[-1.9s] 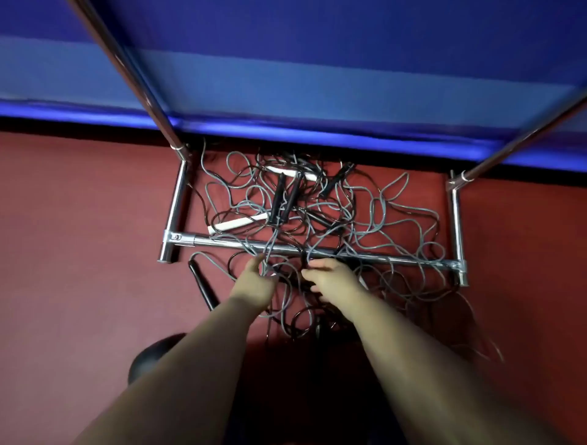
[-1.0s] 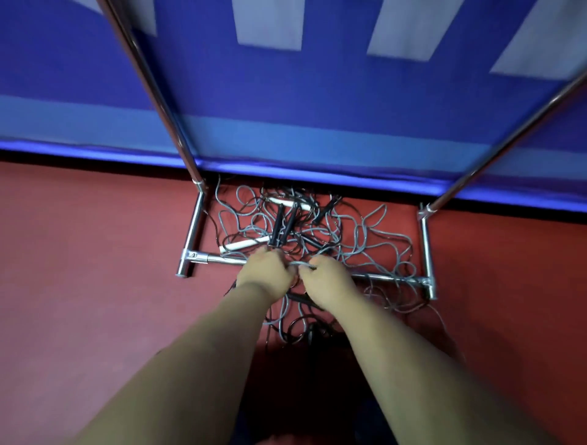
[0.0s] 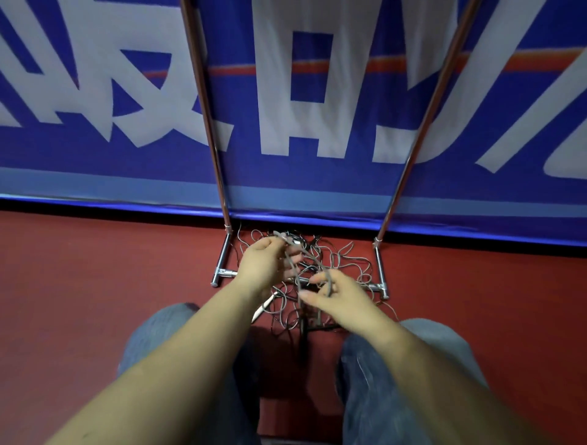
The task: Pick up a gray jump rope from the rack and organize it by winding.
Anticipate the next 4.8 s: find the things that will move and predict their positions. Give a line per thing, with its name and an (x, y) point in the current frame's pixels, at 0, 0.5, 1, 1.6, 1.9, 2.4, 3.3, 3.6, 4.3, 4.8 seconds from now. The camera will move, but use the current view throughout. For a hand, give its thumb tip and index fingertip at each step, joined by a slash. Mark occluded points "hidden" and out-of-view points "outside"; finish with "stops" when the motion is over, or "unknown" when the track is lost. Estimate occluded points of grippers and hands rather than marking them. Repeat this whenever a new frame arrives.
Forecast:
gray jump rope with black handles: (303, 268) (301, 247) (291, 241) (297, 230) (296, 229) (297, 230) (301, 227) (291, 230) (298, 228) (291, 230)
left hand: (285, 236)/(293, 242) (306, 235)/(305, 260) (290, 240)/(289, 243) (303, 226)/(295, 236) (300, 218)/(287, 228) (305, 221)/(297, 239) (307, 222)/(308, 242) (298, 222)/(299, 231) (303, 229)/(306, 235) (299, 223)/(303, 234)
right hand: (297, 291)/(308, 284) (309, 227)/(303, 233) (310, 240)/(315, 215) (300, 238)/(300, 220) (303, 241)/(304, 247) (317, 219)/(310, 218) (325, 215)/(316, 214) (298, 232)/(296, 233) (314, 216)/(307, 217) (306, 227)/(300, 236)

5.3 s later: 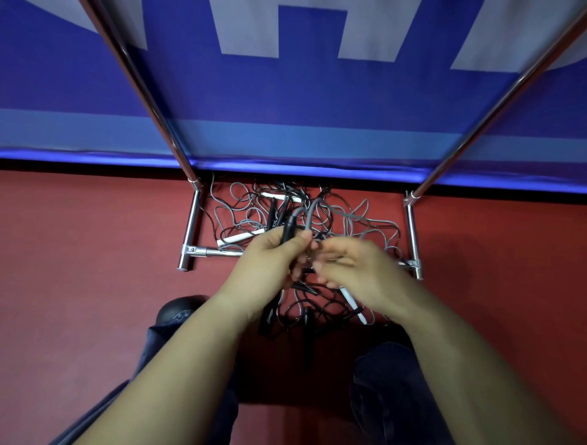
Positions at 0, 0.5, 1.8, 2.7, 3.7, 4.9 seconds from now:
gray jump rope with black handles: (296, 248) (314, 242) (311, 244) (298, 252) (299, 255) (317, 250)
left hand: (308, 231)/(312, 249) (327, 249)/(328, 263) (327, 241)/(329, 256) (309, 227)/(312, 254) (310, 218)/(309, 253) (333, 244)/(334, 230)
right hand: (311, 263)/(304, 253) (334, 224)/(322, 232) (335, 224)/(323, 235) (311, 246)/(302, 251) (323, 238)/(314, 227) (356, 207)/(351, 218)

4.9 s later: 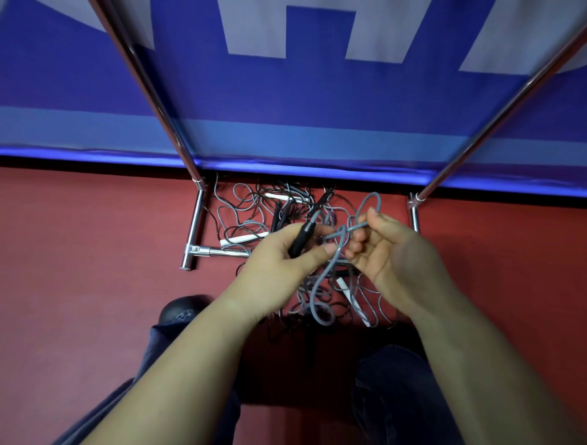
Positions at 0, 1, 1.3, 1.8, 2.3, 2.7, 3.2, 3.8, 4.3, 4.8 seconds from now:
gray jump rope with black handles: (321, 252) (324, 252) (325, 262) (287, 258) (306, 259) (322, 256) (296, 262) (313, 254) (296, 254) (287, 253)
left hand: (338, 247)/(339, 232) (326, 247)/(334, 238) (338, 261)/(330, 272) (296, 212)/(303, 215) (320, 225)/(325, 252) (337, 259)/(334, 265) (304, 216)/(309, 229) (325, 235)/(330, 254) (305, 212)/(317, 227) (291, 201)/(302, 214)
right hand: (361, 210)/(356, 220) (370, 202)/(366, 214) (387, 192)/(381, 203) (304, 266)/(305, 276) (331, 232)/(322, 241) (353, 214)/(342, 215) (315, 254)/(305, 265) (360, 209)/(348, 208) (311, 249)/(308, 257) (335, 252)/(332, 243)

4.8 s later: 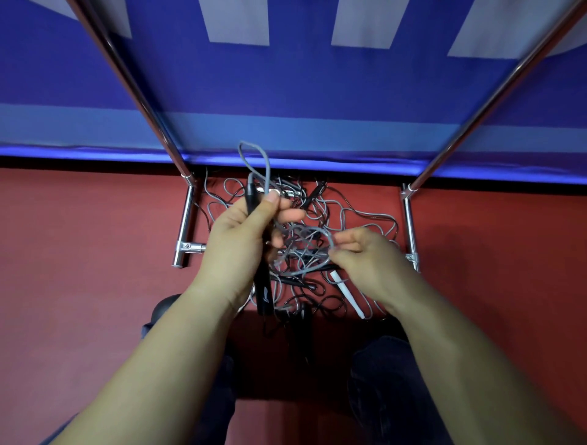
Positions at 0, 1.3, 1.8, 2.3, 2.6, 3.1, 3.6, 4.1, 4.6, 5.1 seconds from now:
gray jump rope with black handles: (275, 246) (300, 237) (266, 256) (300, 232) (274, 251) (298, 241) (281, 253) (289, 254) (278, 252) (297, 247)
left hand: (276, 193)/(288, 206) (319, 229)/(321, 246) (265, 188)/(281, 196) (317, 224)/(321, 248) (290, 199)/(297, 216) (316, 231)/(324, 249) (287, 201)/(293, 213) (307, 227)/(317, 233) (295, 204)/(287, 216) (331, 236)/(332, 254)
right hand: (325, 244)/(322, 235) (341, 199)/(334, 202) (284, 266)/(283, 261) (372, 186)/(367, 189) (289, 269)/(285, 256) (353, 196)/(341, 202) (289, 271)/(289, 276) (342, 200)/(329, 208) (288, 273)/(285, 278) (325, 212)/(310, 214)

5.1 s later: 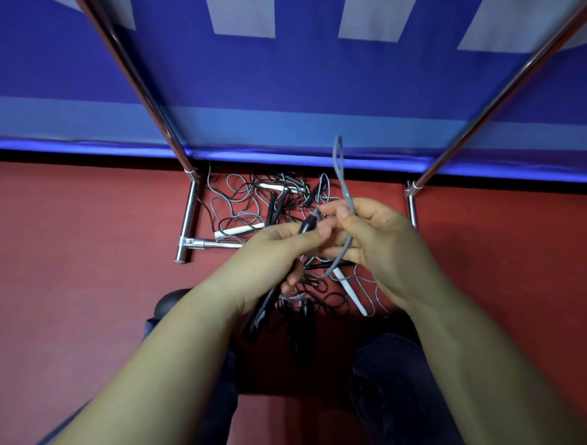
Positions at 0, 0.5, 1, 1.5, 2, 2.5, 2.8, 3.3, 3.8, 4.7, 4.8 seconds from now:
gray jump rope with black handles: (303, 243) (294, 243) (284, 247) (285, 247) (307, 238) (272, 243) (303, 239) (278, 247) (311, 243) (294, 247) (299, 247)
left hand: (337, 233)/(339, 251) (314, 218)/(320, 236) (303, 203)/(306, 211) (310, 206)/(311, 213) (330, 230)/(337, 246) (282, 189)/(293, 200) (325, 226)/(330, 250) (286, 194)/(295, 199) (318, 210)/(327, 242) (298, 200)/(291, 211) (295, 197)/(301, 213)
right hand: (332, 209)/(316, 210) (323, 214)/(318, 219) (297, 264)/(298, 262) (291, 266)/(297, 268) (351, 193)/(346, 200) (299, 243)/(288, 254) (352, 191)/(342, 189) (291, 278)/(292, 264) (366, 189)/(360, 194) (297, 248)/(294, 246) (302, 237)/(299, 237)

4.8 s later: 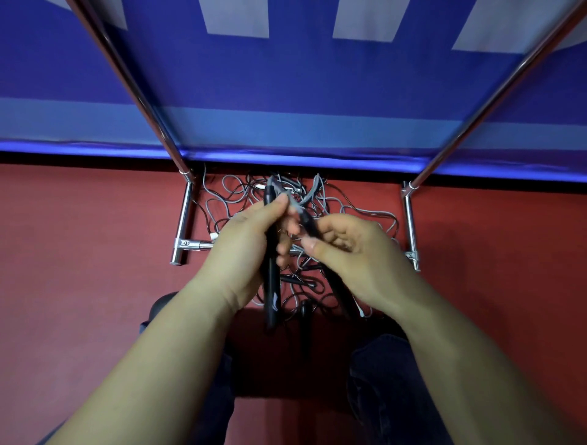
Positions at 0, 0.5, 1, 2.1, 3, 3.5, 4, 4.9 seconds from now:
gray jump rope with black handles: (293, 250) (303, 264) (309, 285) (321, 219) (268, 228) (299, 236) (338, 246) (375, 358)
left hand: (290, 198)/(295, 214) (322, 223)/(340, 237) (334, 254)/(357, 266) (331, 243)/(336, 248) (272, 234)/(267, 235) unknown
right hand: (297, 239)/(293, 239) (320, 219)/(306, 204) (335, 202)/(321, 229) (370, 187)/(349, 203) (285, 261)/(307, 280) unknown

